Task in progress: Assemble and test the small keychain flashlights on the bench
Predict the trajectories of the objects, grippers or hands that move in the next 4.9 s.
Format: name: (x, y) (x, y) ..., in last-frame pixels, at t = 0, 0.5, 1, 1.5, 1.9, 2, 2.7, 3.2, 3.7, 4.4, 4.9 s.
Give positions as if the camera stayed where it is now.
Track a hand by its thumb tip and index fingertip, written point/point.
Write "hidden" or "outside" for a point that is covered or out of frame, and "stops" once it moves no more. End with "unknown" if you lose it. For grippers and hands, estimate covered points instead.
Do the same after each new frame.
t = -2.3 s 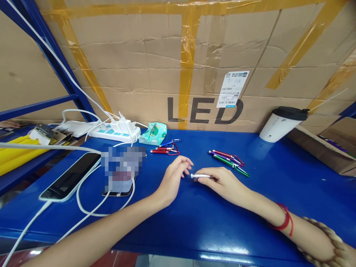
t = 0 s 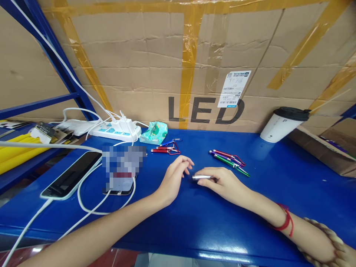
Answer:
right hand: (196, 180)/(192, 180) (197, 180)/(192, 179) (198, 175)/(192, 177) (197, 179)/(196, 182) (197, 180)/(194, 182) (197, 180)/(193, 182) (198, 176)/(192, 179) (200, 174)/(196, 181) (197, 177)/(193, 177) stops

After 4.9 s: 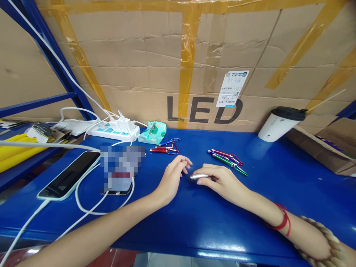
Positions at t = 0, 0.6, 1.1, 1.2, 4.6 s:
silver keychain flashlight: (200, 177) (197, 175) (203, 169) (207, 167) (216, 161)
red keychain flashlight: (160, 151) (160, 151) (155, 151) (155, 151) (173, 167)
left hand: (186, 162)/(191, 166) (182, 160)/(187, 163) (174, 161)/(179, 152) (172, 161)/(178, 150) (209, 170)/(212, 165)
right hand: (196, 179)/(191, 178) (198, 173)/(192, 175) (204, 169)/(203, 168) (209, 167)/(208, 166) unknown

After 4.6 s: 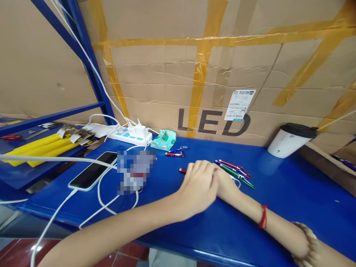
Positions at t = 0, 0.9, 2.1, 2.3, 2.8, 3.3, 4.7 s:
red keychain flashlight: (184, 171) (205, 178) (207, 178) stops
left hand: (215, 177)/(219, 173) (203, 165)/(201, 185) (193, 164)/(199, 169) (193, 166)/(199, 171) stops

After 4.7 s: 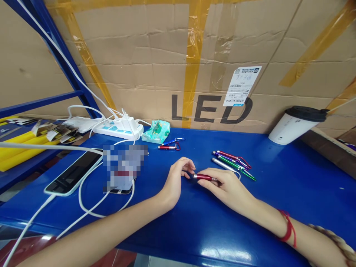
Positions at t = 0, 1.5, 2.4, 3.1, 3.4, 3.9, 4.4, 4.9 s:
red keychain flashlight: (204, 177) (202, 179) (212, 167) hidden hidden hidden (218, 167) (218, 167)
red keychain flashlight: (167, 148) (167, 148) (172, 149) (195, 166) (202, 171) (201, 170) (203, 173) (199, 179)
left hand: (187, 161)/(193, 169) (186, 160)/(191, 168) (174, 157)/(170, 146) (190, 166)/(193, 163) (200, 169)/(204, 164) (196, 162)/(198, 166) (195, 161)/(195, 173) (196, 162)/(192, 177)
right hand: (199, 180)/(193, 178) (198, 181)/(194, 182) (214, 169)/(213, 164) (205, 175)/(200, 161) (204, 173)/(200, 161) (204, 173)/(195, 164) (202, 175)/(193, 167) (202, 176)/(188, 174)

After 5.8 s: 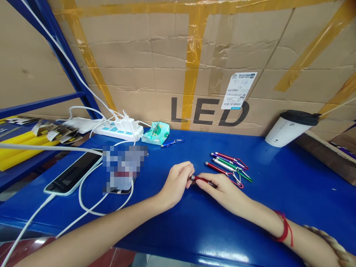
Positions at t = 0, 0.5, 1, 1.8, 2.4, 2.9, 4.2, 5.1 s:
right hand: (196, 180)/(194, 189) (196, 180)/(194, 189) (195, 183)/(193, 189) (195, 183)/(196, 190) (194, 185)/(189, 181) (194, 186)/(193, 189) (194, 183)/(194, 187) (197, 178)/(193, 184)

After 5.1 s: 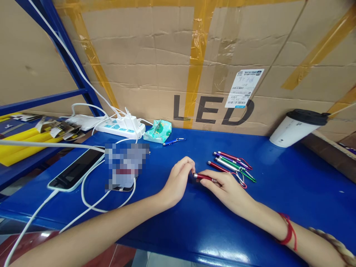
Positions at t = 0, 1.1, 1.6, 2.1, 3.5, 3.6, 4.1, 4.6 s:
red keychain flashlight: (205, 177) (218, 167) hidden hidden hidden hidden hidden hidden
blue keychain flashlight: (171, 142) (178, 153) (213, 174) (209, 178) (213, 187) (214, 189) (215, 183) (216, 184)
left hand: (191, 163)/(192, 172) (175, 154)/(181, 155) (203, 164)/(204, 161) (206, 167)/(201, 170) (197, 162)/(209, 171) (199, 164)/(211, 176) (202, 165)/(211, 175) (197, 160)/(211, 171)
right hand: (200, 178)/(195, 183) (216, 167)/(209, 159) (206, 171)/(197, 158) (202, 173)/(198, 178) (203, 185)/(195, 177) (203, 189)/(195, 177) (205, 183)/(197, 173) (206, 181)/(197, 174)

